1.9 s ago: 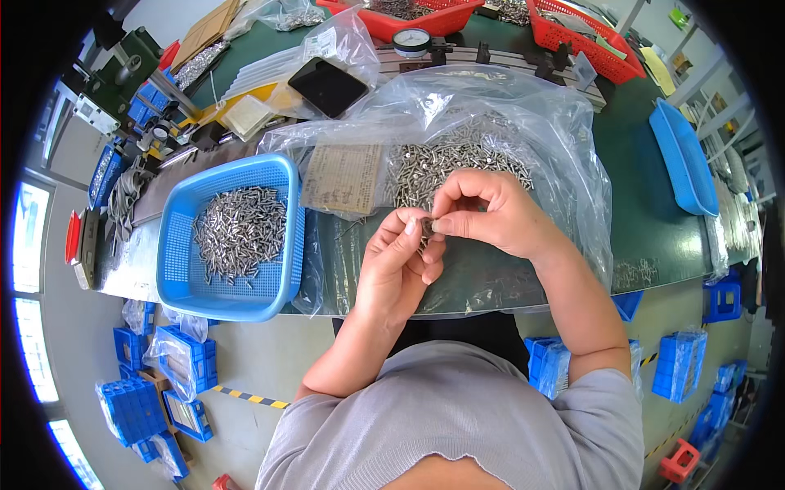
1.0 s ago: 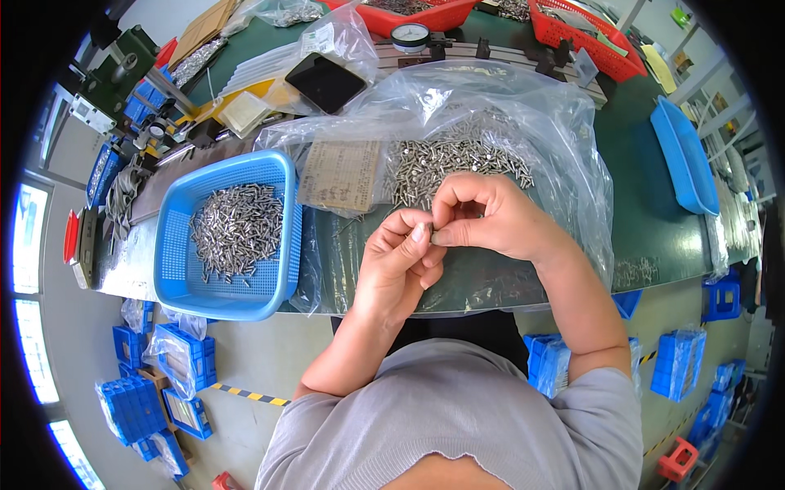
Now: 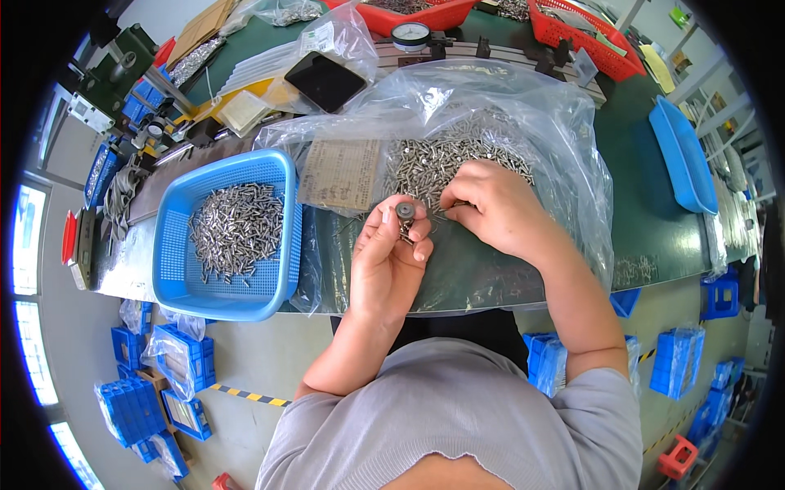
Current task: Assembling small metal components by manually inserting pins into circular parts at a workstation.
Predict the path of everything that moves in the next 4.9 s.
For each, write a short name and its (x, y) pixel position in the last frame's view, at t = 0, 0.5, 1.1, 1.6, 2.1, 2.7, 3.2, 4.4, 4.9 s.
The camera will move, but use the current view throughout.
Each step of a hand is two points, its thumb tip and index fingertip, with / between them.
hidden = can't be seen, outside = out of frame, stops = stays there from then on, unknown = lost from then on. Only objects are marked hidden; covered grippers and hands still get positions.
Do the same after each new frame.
round metal ring part: (405, 211) (416, 218) (427, 224) (426, 226) (397, 207) (402, 212) (410, 213) (419, 219) (409, 214)
handful of metal pins: (405, 230) (414, 236) (419, 242) (423, 246) (399, 228) (403, 231) (408, 234) (418, 239) (409, 235)
small metal pin: hidden (437, 209) (431, 220) (432, 225) hidden hidden hidden hidden hidden
small metal pin: hidden hidden hidden hidden hidden hidden (436, 204) (425, 215) hidden
left hand: (387, 210)/(406, 199) (396, 211)/(416, 209) (412, 216)/(427, 216) (410, 220)/(428, 219) (378, 208)/(398, 201) (384, 211)/(403, 203) (390, 211)/(411, 207) (402, 214)/(422, 208) (390, 212)/(410, 194)
right hand: (458, 213)/(459, 203) (450, 210)/(452, 203) (435, 224)/(442, 211) (437, 232)/(442, 218) (449, 220)/(442, 212) (451, 217)/(451, 207) (447, 200)/(450, 193) (439, 221)/(439, 211) (445, 218)/(442, 208)

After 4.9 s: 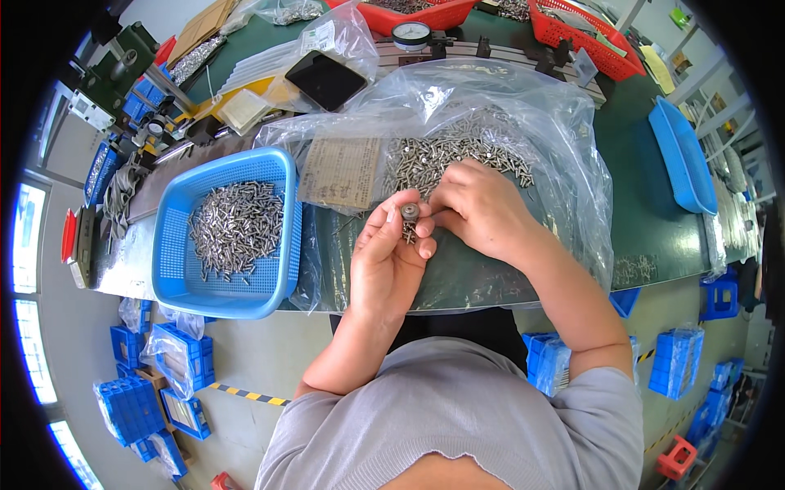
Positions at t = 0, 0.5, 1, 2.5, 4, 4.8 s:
round metal ring part: (410, 212) (416, 216) (412, 216) (423, 223) (398, 209) (388, 275)
handful of metal pins: (410, 233) (414, 236) (409, 236) (420, 242) (399, 230) (383, 295)
left hand: (390, 210)/(411, 191) (397, 212)/(415, 202) (392, 213)/(412, 201) (409, 215)/(422, 210) (377, 205)/(401, 197) (376, 269)/(394, 265)
right hand: (445, 217)/(442, 207) (441, 221)/(442, 212) (437, 221)/(436, 214) (441, 224)/(444, 216) (452, 209)/(453, 201) (379, 213)/(384, 218)

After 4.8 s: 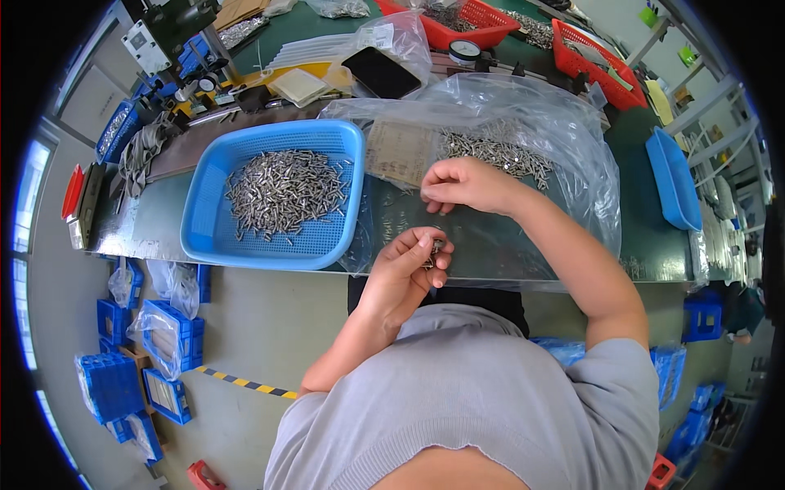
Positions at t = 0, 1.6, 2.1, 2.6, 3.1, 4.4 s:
round metal ring part: (435, 244) (470, 202) (467, 201) (465, 203) (458, 200) (458, 190)
handful of metal pins: (429, 261) (465, 213) (461, 213) (459, 214) (456, 215) (441, 196)
small metal pin: hidden (481, 179) (471, 196) (468, 197) (462, 196) hidden
left hand: (427, 237)/(441, 236) (460, 193)/(469, 194) (452, 189)/(465, 193) (456, 191)/(466, 195) (448, 189)/(463, 194) (456, 191)/(458, 180)
right hand: (427, 193)/(427, 199) (490, 174)/(485, 176) (477, 192)/(477, 191) (473, 199)/(475, 195) (470, 198)/(476, 186) (485, 168)/(487, 170)

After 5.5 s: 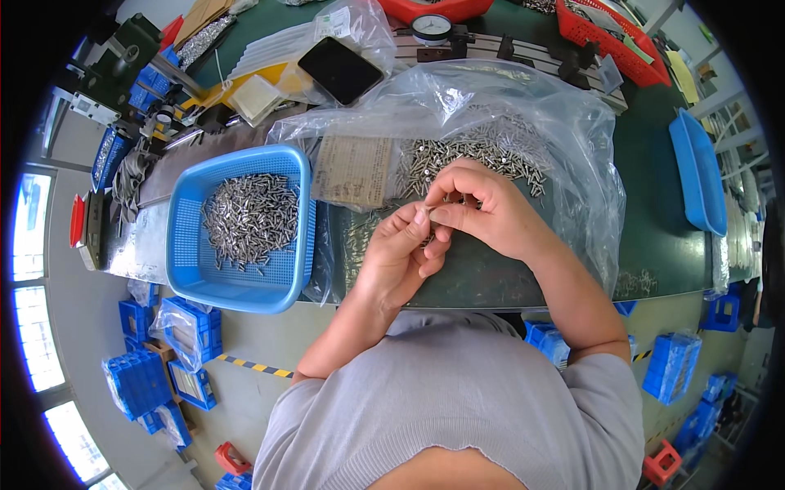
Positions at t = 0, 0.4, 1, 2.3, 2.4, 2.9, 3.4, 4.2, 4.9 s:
round metal ring part: (427, 213) (425, 214) (403, 204) (428, 223) (425, 220) (410, 209) (422, 220) (423, 220) (417, 217)
handful of metal pins: (428, 238) (422, 233) (403, 225) (425, 242) (423, 238) (408, 230) (415, 237) (419, 239) (411, 235)
left hand: (419, 209)/(440, 212) (408, 204)/(430, 204) (386, 204)/(406, 193) (418, 215)/(433, 219) (414, 212)/(432, 214) (391, 208)/(412, 195) (404, 211)/(423, 207) (405, 210)/(426, 211) (399, 210)/(416, 208)
right hand: (436, 214)/(441, 205) (442, 211)/(447, 202) (455, 216)/(454, 209) (437, 227)/(443, 211) (438, 220)/(444, 205) (451, 215)/(449, 212) (439, 210)/(443, 208) (438, 221)/(442, 206) (449, 210)/(452, 203)

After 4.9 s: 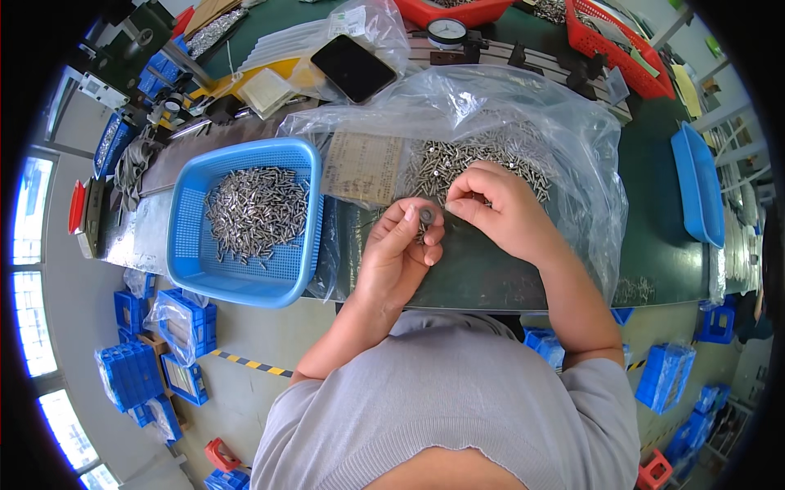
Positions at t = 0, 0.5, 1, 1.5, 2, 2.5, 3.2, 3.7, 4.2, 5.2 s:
right hand: (456, 211)/(460, 204) (442, 222)/(448, 215) (449, 210)/(452, 201) (454, 210)/(454, 201) (447, 211)/(450, 211) (441, 224)/(444, 217) (464, 200)/(463, 188) (457, 209)/(455, 199) (456, 208)/(456, 199) (441, 224)/(439, 210)

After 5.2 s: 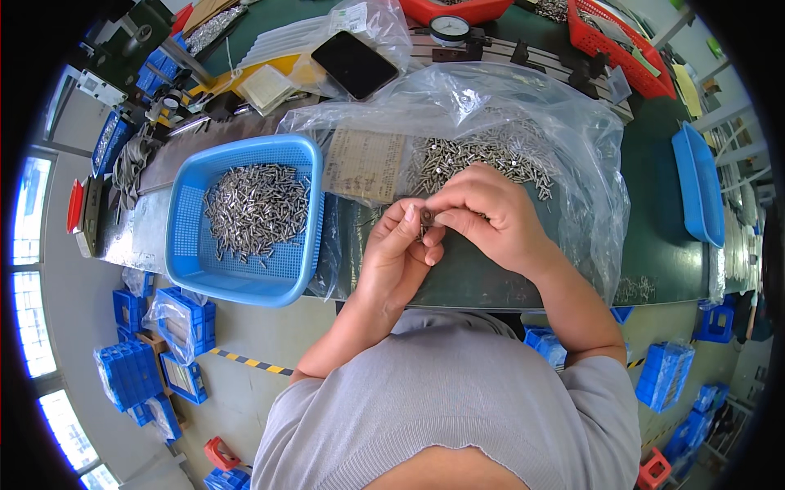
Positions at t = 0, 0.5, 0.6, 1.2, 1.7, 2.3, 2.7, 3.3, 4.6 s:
right hand: (443, 222)/(442, 209) (447, 219)/(454, 209) (451, 215)/(455, 206) (456, 215)/(461, 207) (448, 206)/(451, 203) (444, 217)/(433, 206) (448, 219)/(445, 203) (453, 200)/(454, 191) (441, 211)/(449, 205)

